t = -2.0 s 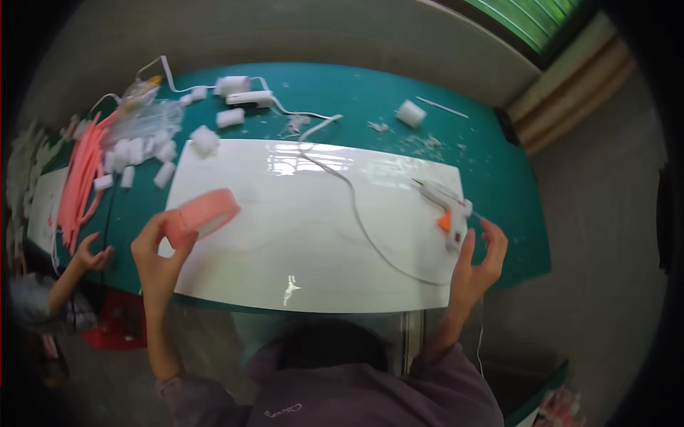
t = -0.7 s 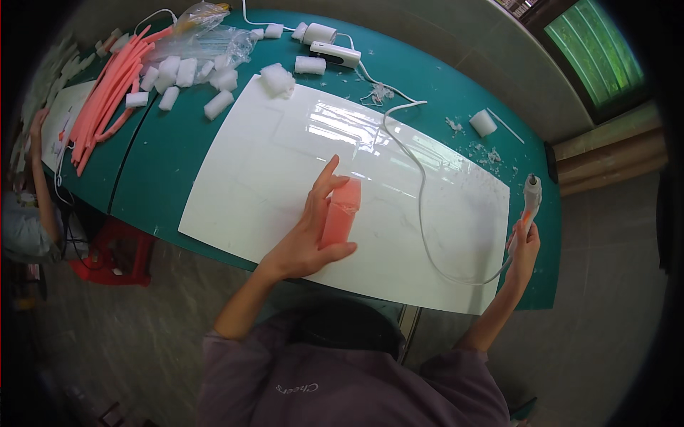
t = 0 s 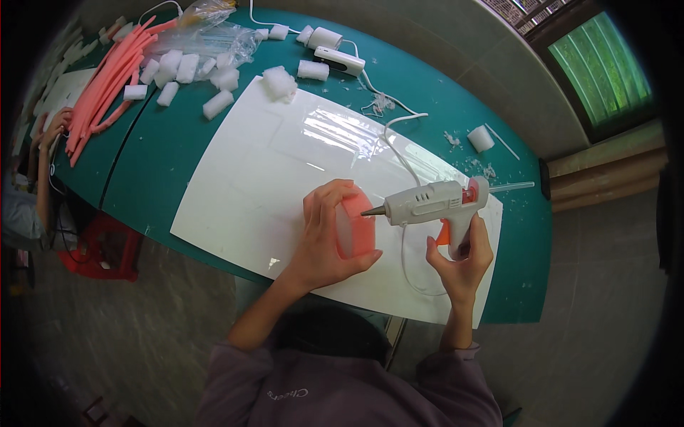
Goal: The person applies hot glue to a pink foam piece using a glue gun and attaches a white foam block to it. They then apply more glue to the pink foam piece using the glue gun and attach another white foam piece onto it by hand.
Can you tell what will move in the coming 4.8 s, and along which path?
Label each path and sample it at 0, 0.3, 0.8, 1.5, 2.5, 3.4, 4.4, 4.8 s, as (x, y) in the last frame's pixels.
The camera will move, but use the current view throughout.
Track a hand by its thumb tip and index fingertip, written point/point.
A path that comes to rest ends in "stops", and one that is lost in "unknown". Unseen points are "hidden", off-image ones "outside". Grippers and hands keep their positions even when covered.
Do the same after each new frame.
pink foam ring with white core: (355, 222) (354, 222) (353, 222) (352, 222) (327, 212) (184, 209) (203, 204) (279, 214)
white hot glue gun: (440, 204) (440, 205) (447, 206) (442, 211) (489, 223) (483, 233) stops
white foam block: (135, 92) (135, 92) (135, 92) (135, 92) (135, 92) (135, 92) (132, 91) (277, 54)
right hand: (428, 241)/(466, 206) (436, 240)/(467, 205) (449, 239)/(472, 208) (442, 245)/(473, 211) (475, 246)/(485, 234) (162, 96)/(144, 74) (146, 94)/(137, 80) (331, 106)/(272, 46)

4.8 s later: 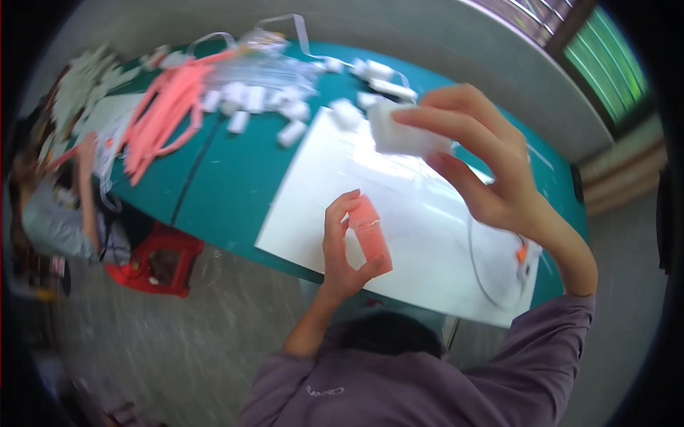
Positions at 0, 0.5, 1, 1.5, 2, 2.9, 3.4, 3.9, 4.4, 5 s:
pink foam ring with white core: (369, 233) (437, 266) (444, 267) (440, 261) (435, 261) (430, 262) (432, 263) (427, 263) (399, 251) (419, 241)
white foam block: (408, 130) (492, 267) (481, 252) (455, 255) (460, 251) (452, 256) (452, 255) (457, 242) (440, 254) (431, 261)
left hand: (383, 257)/(349, 201) (438, 290)/(441, 242) (449, 291)/(448, 232) (455, 286)/(426, 213) (447, 287)/(420, 212) (441, 291)/(427, 224) (441, 295)/(423, 231) (418, 291)/(419, 258) (397, 267)/(360, 229) (413, 249)/(413, 223)
right hand: (429, 158)/(403, 123) (484, 284)/(490, 267) (486, 273)/(483, 249) (466, 271)/(451, 258) (473, 266)/(463, 251) (466, 273)/(457, 254) (469, 274)/(456, 255) (468, 264)/(461, 243) (434, 265)/(441, 238) (447, 259)/(463, 236)

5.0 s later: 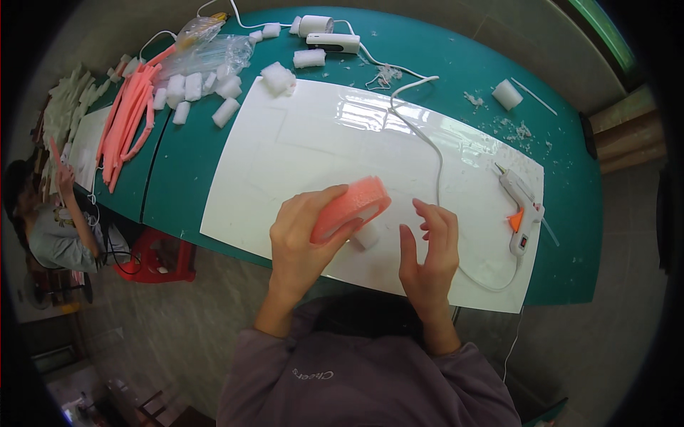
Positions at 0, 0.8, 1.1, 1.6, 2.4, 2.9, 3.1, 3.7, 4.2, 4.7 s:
white foam block: (364, 236) (352, 241) (348, 243) (352, 243) (345, 243) (346, 242) (344, 243) (343, 244) (359, 239) (353, 244)
left hand: (348, 221)/(335, 189) (227, 283)/(147, 377) (216, 287)/(148, 383) (282, 297)/(267, 401) (373, 324)/(365, 297) (372, 331)/(368, 312) (373, 333)/(368, 315) (355, 323)/(353, 307) (290, 304)/(281, 316) (258, 262)/(186, 268)
right hand: (400, 230)/(417, 200) (364, 242)/(359, 208) (366, 238)/(360, 207) (371, 234)/(366, 203) (379, 234)/(363, 203) (386, 224)/(372, 197) (385, 226)/(369, 199) (384, 227)/(369, 201) (389, 243)/(365, 211) (385, 247)/(363, 215)

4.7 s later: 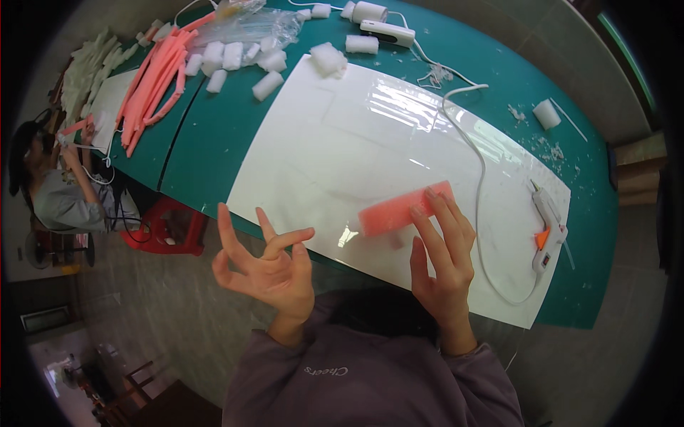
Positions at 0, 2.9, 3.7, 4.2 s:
left hand: (294, 246)/(217, 244) (333, 312)/(217, 262) (337, 311)/(222, 278) (343, 313)/(224, 283)

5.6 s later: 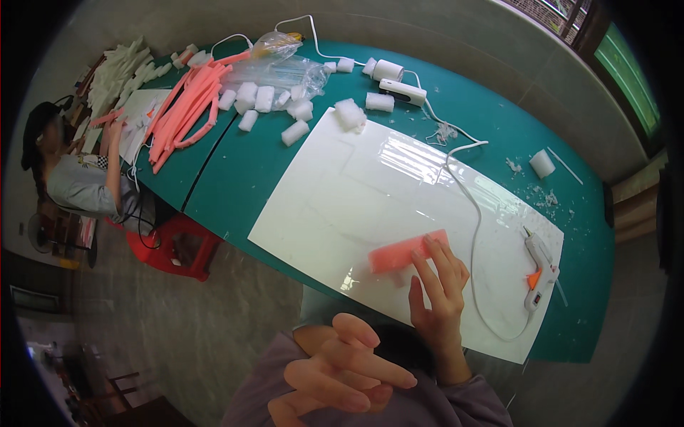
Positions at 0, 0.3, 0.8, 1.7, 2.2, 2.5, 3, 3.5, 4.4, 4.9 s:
left hand: (382, 365)/(310, 411) (375, 381)/(303, 422) (385, 379)/(319, 408) (367, 372)/(329, 414) (380, 398)/outside (380, 400)/outside (386, 393)/outside (358, 276)/(374, 283) (358, 107)/(358, 95) (396, 89)/(396, 86)

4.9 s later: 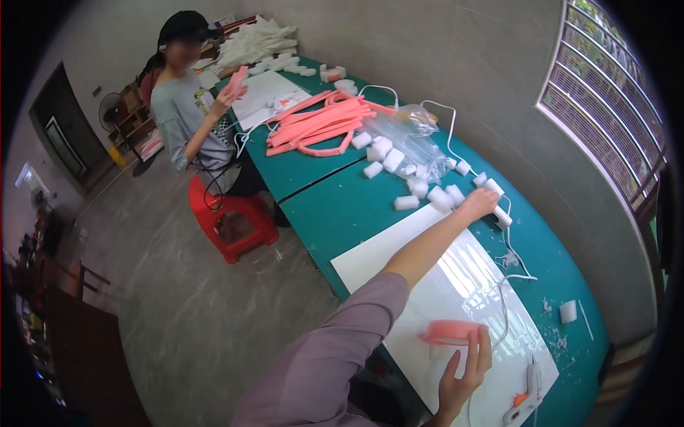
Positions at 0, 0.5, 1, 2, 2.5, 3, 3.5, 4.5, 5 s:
left hand: (489, 205)/(490, 202) (489, 203)/(490, 202) (487, 203)/(488, 202) (478, 206)/(486, 204) (476, 200)/(492, 200) (499, 213)/(514, 194) outside (285, 406)/(248, 425) (268, 403)/(213, 423)

